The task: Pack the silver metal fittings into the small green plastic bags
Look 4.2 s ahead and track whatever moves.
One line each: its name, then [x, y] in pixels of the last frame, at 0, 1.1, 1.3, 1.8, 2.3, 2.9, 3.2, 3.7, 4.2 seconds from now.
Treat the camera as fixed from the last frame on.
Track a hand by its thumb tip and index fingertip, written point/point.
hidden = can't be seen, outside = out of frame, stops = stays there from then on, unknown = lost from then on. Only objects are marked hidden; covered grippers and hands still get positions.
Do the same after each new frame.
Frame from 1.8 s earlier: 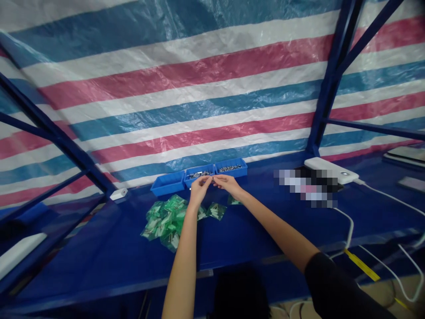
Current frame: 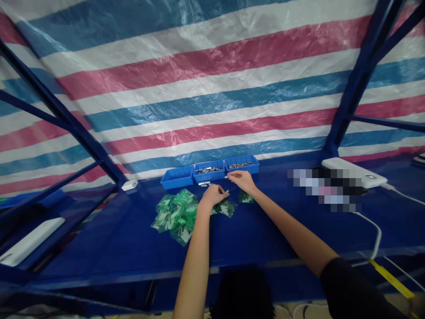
small silver metal fittings: [226, 176] [222, 174] [220, 176] [228, 176] [224, 176] [219, 177] [218, 178] [227, 176] [226, 177]
left hand: [228, 194]/[224, 196] [222, 174]/[221, 174] [221, 174]/[220, 171] [212, 190]/[217, 184] [225, 193]/[223, 192] [220, 176]/[220, 175] [219, 175]/[218, 173] [210, 187]/[210, 182] [215, 189]/[215, 189]
right hand: [228, 176]/[227, 176] [224, 175]/[221, 173] [221, 180]/[219, 174] [228, 170]/[227, 175] [223, 168]/[222, 163] [221, 181]/[219, 178] [218, 182]/[217, 181] [228, 173]/[227, 174] [227, 175]/[227, 177]

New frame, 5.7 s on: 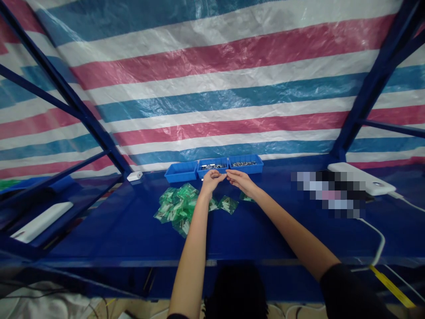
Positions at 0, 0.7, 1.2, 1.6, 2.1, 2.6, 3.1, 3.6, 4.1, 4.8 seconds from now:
left hand: [227, 175]/[219, 174] [221, 178]/[219, 176] [215, 187]/[218, 179] [229, 193]/[226, 188] [230, 189]/[225, 190] [226, 174]/[227, 174] [225, 172]/[226, 172] [215, 179]/[215, 176] [210, 185]/[211, 180] [232, 193]/[227, 193]

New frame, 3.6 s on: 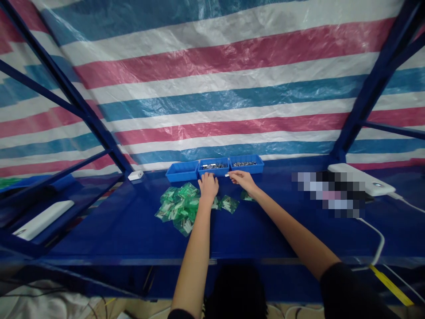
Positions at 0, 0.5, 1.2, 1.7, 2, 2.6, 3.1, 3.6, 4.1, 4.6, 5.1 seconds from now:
pile of small green plastic bags: [179, 206] [179, 206] [179, 206] [179, 206] [179, 206] [179, 206] [179, 206] [179, 206] [190, 208] [224, 209] [224, 207]
silver metal fitting: hidden hidden hidden hidden [223, 175] [219, 175] [213, 175] [206, 168] hidden hidden hidden
left hand: [216, 178]/[216, 176] [211, 185]/[211, 180] [233, 193]/[228, 193] [230, 179]/[227, 180] [228, 173]/[224, 177] [221, 174]/[222, 173] [216, 175]/[217, 174] [208, 170]/[207, 168] [202, 199]/[194, 189] [223, 182]/[216, 177] [220, 179]/[219, 178]
right hand: [229, 174]/[227, 174] [229, 175]/[227, 174] [231, 175]/[231, 177] [226, 174]/[223, 176] [225, 175]/[224, 176] [223, 178]/[222, 176] [227, 176]/[226, 175] [224, 187]/[227, 182] [237, 197]/[244, 184] [224, 174]/[224, 171] [223, 179]/[224, 178]

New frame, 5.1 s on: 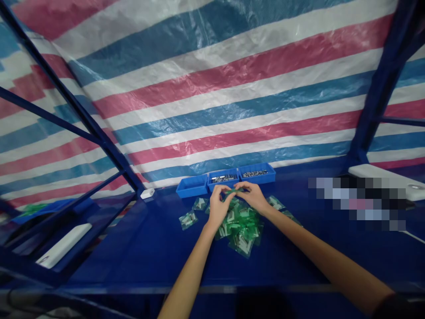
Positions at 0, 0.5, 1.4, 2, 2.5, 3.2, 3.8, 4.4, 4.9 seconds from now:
small green plastic bag: [232, 191] [200, 180] [202, 184] hidden hidden hidden hidden hidden hidden
small green plastic bag: hidden hidden hidden hidden [261, 209] [237, 188] [238, 186] [234, 188] [195, 181]
left hand: [232, 193]/[230, 191] [199, 179]/[195, 176] [210, 177]/[212, 178] [247, 194]/[246, 200] [255, 209]/[248, 213] [236, 187]/[235, 194] [235, 190]/[237, 188] [228, 185]/[228, 189] [191, 178]/[189, 179]
right hand: [235, 192]/[236, 191] [237, 192]/[233, 186] [259, 215]/[252, 204] [242, 182]/[239, 182] [264, 218]/[254, 204] [241, 191]/[238, 185] [245, 187]/[244, 191] [245, 187]/[243, 183] [261, 197]/[265, 190]

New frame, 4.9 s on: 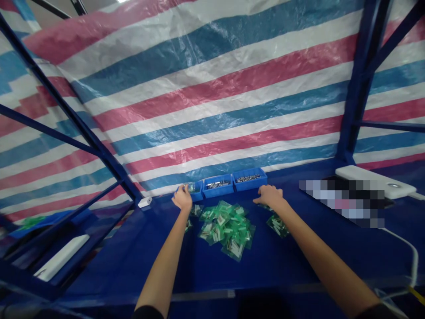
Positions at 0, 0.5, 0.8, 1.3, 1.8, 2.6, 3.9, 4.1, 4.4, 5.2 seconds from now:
small green plastic bag: [264, 206] [265, 208] [255, 202] [238, 194] [230, 187] [228, 189] [196, 190] stops
small green plastic bag: [278, 225] [278, 225] [278, 225] [278, 225] [278, 225] [278, 225] [278, 225] [278, 225] [280, 224] [251, 201]
left hand: [187, 185]/[185, 186] [197, 186]/[194, 184] [233, 195]/[235, 197] [235, 195]/[229, 191] [233, 192]/[230, 188] [230, 193]/[230, 190] [192, 186]/[187, 183] [193, 201]/[190, 199] [204, 221]/[202, 212] [246, 252]/[246, 226]
right hand: [254, 202]/[258, 194] [265, 217]/[263, 201] [257, 215]/[257, 207] [234, 202]/[235, 198] [234, 191]/[234, 182] [234, 191]/[234, 190] [265, 213]/[264, 198] unknown

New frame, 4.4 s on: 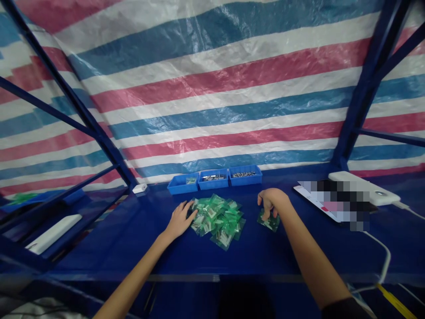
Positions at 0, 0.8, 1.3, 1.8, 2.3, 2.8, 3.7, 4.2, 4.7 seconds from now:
small green plastic bag: [268, 220] [243, 196] [235, 192] [222, 194] [190, 176] [188, 181] stops
small green plastic bag: hidden hidden hidden hidden hidden [231, 195] [221, 182] [223, 183] [220, 182]
left hand: [196, 211]/[194, 203] [233, 242]/[236, 218] [235, 207]/[231, 204] [220, 197]/[219, 195] [188, 176]/[189, 180] [191, 180]/[190, 180] [216, 184]/[219, 186] [221, 188]/[221, 184] [214, 184]/[214, 183]
right hand: [266, 224]/[259, 210] [240, 195]/[239, 190] [232, 186]/[232, 181] [227, 193]/[226, 191] [232, 189]/[229, 188] [237, 197]/[230, 186] [230, 184]/[226, 188] [226, 186]/[225, 182] [227, 186]/[227, 173]

